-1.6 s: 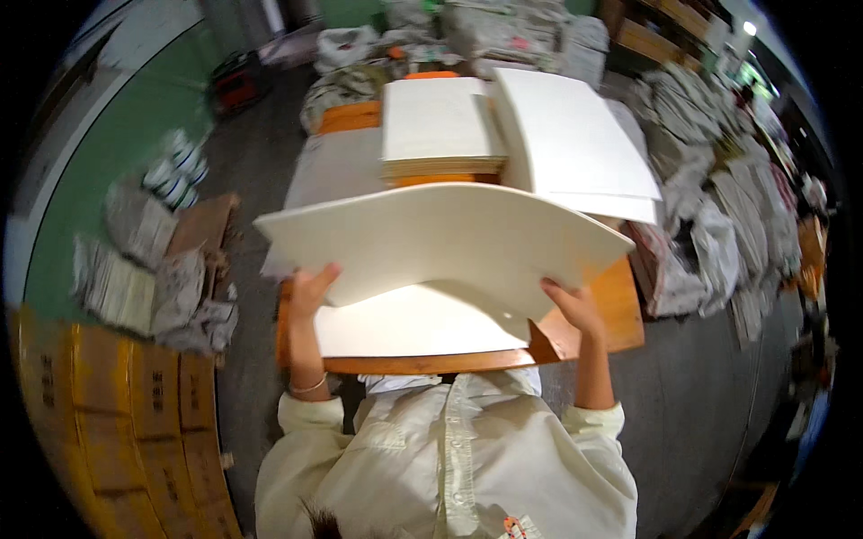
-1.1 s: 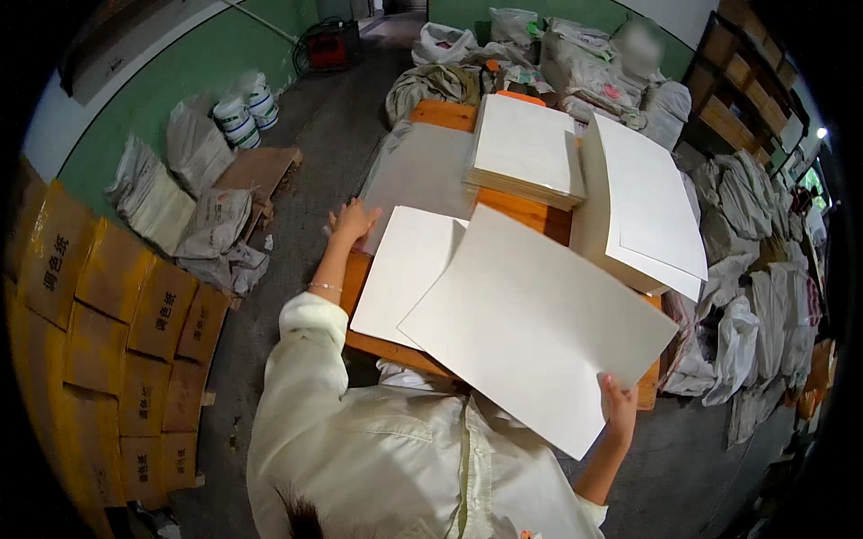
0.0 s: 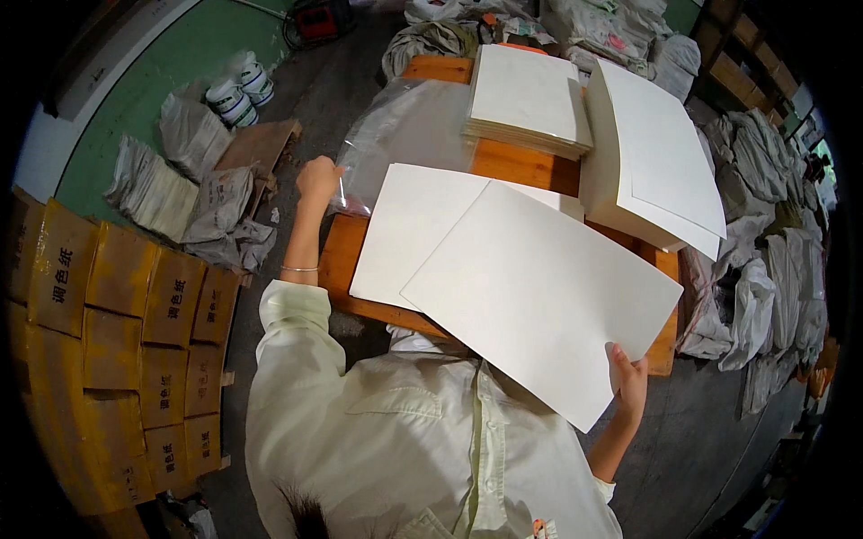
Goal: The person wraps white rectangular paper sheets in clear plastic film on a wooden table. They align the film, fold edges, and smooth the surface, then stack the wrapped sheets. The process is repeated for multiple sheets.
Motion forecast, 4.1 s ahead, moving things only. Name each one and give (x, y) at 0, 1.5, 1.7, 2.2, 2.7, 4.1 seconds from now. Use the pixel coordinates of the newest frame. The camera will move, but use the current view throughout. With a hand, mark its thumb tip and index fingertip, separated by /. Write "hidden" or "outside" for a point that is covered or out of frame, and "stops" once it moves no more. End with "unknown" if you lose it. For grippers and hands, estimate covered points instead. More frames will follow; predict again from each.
white rectangular paper sheets: (542, 296) (556, 307) (585, 340) (608, 369) (568, 379) (545, 324)
clear plastic sleeve: (402, 139) (482, 42) (477, 131) (481, 240) (475, 229) (470, 212)
left hand: (341, 169)/(331, 176) (340, 9)/outside (380, 171)/(405, 164) (434, 299)/(404, 265) (462, 295)/(463, 272) (443, 301)/(459, 280)
right hand: (615, 347)/(615, 335) (625, 362)/(626, 349) (660, 398)/(651, 384) (660, 422)/(649, 415) (650, 406)/(644, 404) (610, 393)/(606, 388)

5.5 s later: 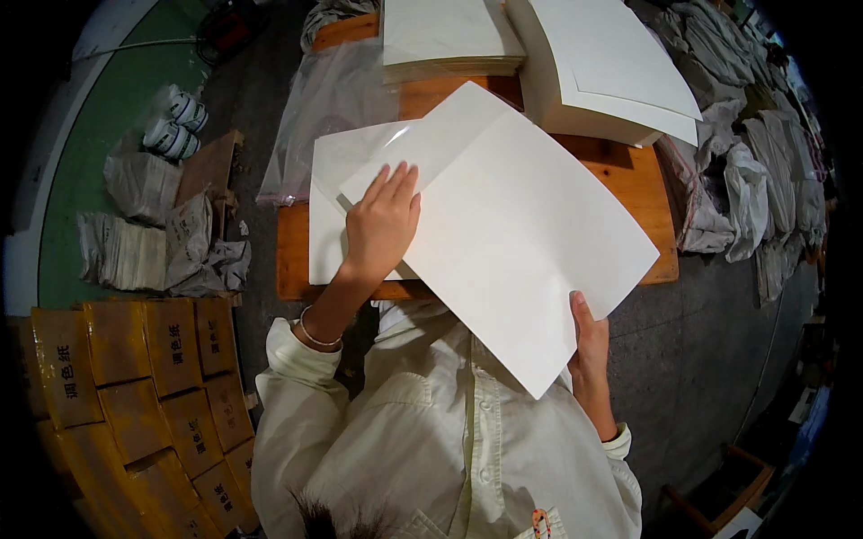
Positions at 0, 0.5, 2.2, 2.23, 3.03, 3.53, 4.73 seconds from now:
white rectangular paper sheets: (499, 229) (475, 225) (449, 147) (452, 140) (451, 182) stops
clear plastic sleeve: (402, 135) (399, 148) (447, 152) (449, 146) (451, 188) (448, 190) (455, 193)
thin clear adhesive backing strip: hidden hidden hidden hidden (469, 315) (470, 308) (644, 318)
left hand: (411, 197)/(413, 171) (409, 199)/(434, 164) (477, 292)/(505, 265) (475, 282)/(502, 256) (376, 316)/(392, 323) (375, 310)/(394, 321) (372, 313)/(382, 316)
right hand: (575, 293)/(571, 281) (555, 284)/(550, 270) (492, 257)/(479, 246) (488, 250)/(477, 239) (397, 334)/(391, 317) (400, 326)/(398, 318) (714, 327)/(708, 331)

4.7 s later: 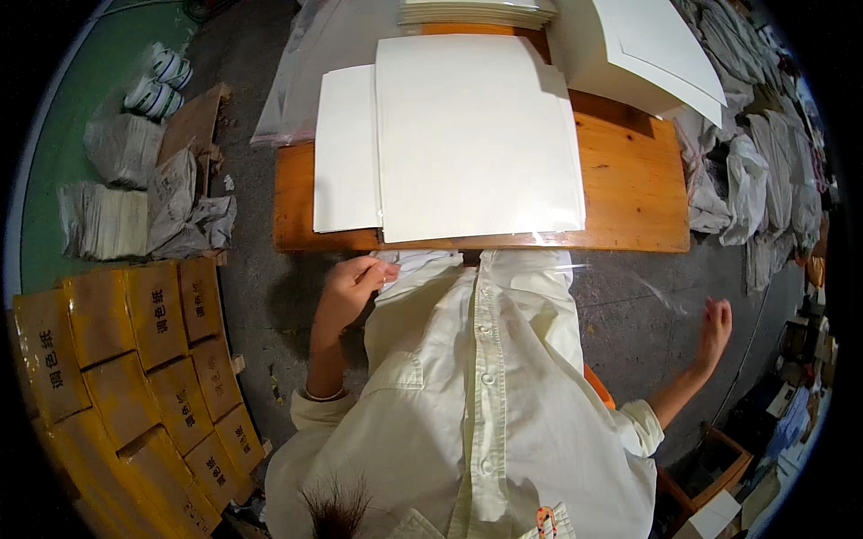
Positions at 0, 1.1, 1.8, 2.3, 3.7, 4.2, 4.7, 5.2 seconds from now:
left hand: (381, 265)/(391, 268) (383, 242)/(385, 235) (392, 260)/(391, 254) (389, 269)/(392, 265) (387, 239)/(382, 241) (386, 237)/(383, 240) (379, 229)/(369, 234) (370, 236)/(356, 246)
right hand: (717, 304)/(710, 308) (581, 239)/(584, 234) (580, 247)/(581, 244) (583, 255)/(586, 253) (583, 225)/(591, 215) (579, 224)/(588, 220) (578, 223)/(577, 209) (611, 223)/(615, 203)

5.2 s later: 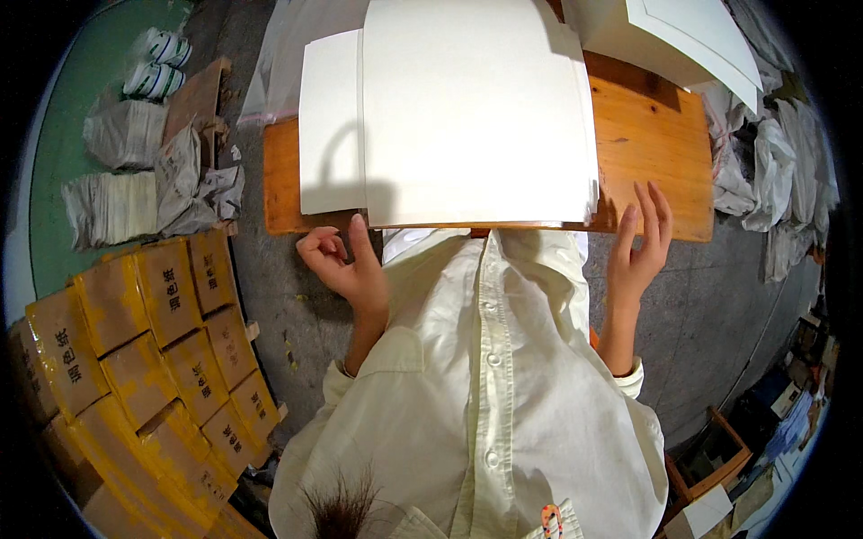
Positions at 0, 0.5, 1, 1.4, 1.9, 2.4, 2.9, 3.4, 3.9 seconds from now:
white rectangular paper sheets: (477, 98) (477, 98) (477, 98) (480, 99) (495, 127) (513, 124) outside outside outside
clear plastic sleeve: (477, 98) (477, 98) (477, 98) (480, 99) (495, 127) (513, 124) outside outside outside
left hand: (357, 219)/(343, 230) (477, 234)/(485, 179) (395, 210)/(400, 170) (389, 211)/(402, 177) (411, 259)/(419, 241) (398, 205)/(397, 177) (396, 135)/(380, 108) (390, 138)/(376, 114) (389, 139)/(375, 115)
right hand: (628, 207)/(635, 184) (511, 228)/(522, 171) (539, 226)/(542, 177) (583, 231)/(603, 190) (662, 239)/(596, 232) (608, 236)/(591, 225) outside outside outside

